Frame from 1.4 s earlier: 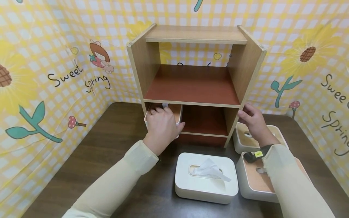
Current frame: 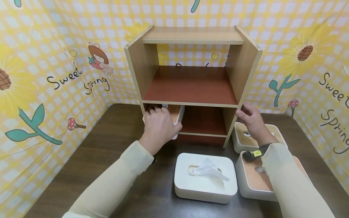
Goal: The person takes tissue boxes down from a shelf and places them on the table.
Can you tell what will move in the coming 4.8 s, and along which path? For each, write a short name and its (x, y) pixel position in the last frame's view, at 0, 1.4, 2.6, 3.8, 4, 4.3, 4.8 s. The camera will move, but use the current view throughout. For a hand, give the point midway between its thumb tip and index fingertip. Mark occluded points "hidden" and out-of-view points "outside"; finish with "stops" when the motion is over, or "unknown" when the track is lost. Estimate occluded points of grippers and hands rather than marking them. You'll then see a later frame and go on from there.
white tissue box with wooden lid: (165, 117) (167, 118) (168, 119) (171, 122) stops
left hand: (165, 119) (170, 124) (164, 122) (163, 126) stops

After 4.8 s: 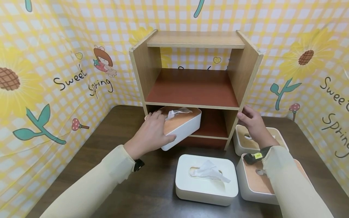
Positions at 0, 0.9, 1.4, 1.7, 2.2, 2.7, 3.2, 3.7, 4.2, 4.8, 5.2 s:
white tissue box with wooden lid: (175, 125) (175, 126) (175, 127) (174, 127) (172, 127) (170, 128) (167, 129) (164, 130) (161, 131) (157, 133) (154, 134)
left hand: (164, 126) (163, 132) (161, 134) (160, 135) (157, 135) (154, 136) (150, 137) (146, 139) (143, 141) (139, 142) (136, 142)

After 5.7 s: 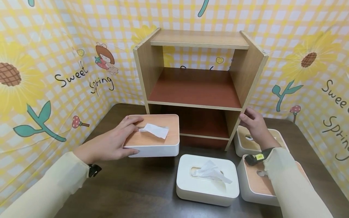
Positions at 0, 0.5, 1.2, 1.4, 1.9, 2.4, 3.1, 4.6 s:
white tissue box with wooden lid: (152, 135) (149, 140) (146, 145) (146, 146) (144, 149) (143, 153) (144, 157) (143, 160)
left hand: (134, 143) (131, 148) (128, 153) (128, 154) (127, 156) (127, 160) (126, 163) (126, 168)

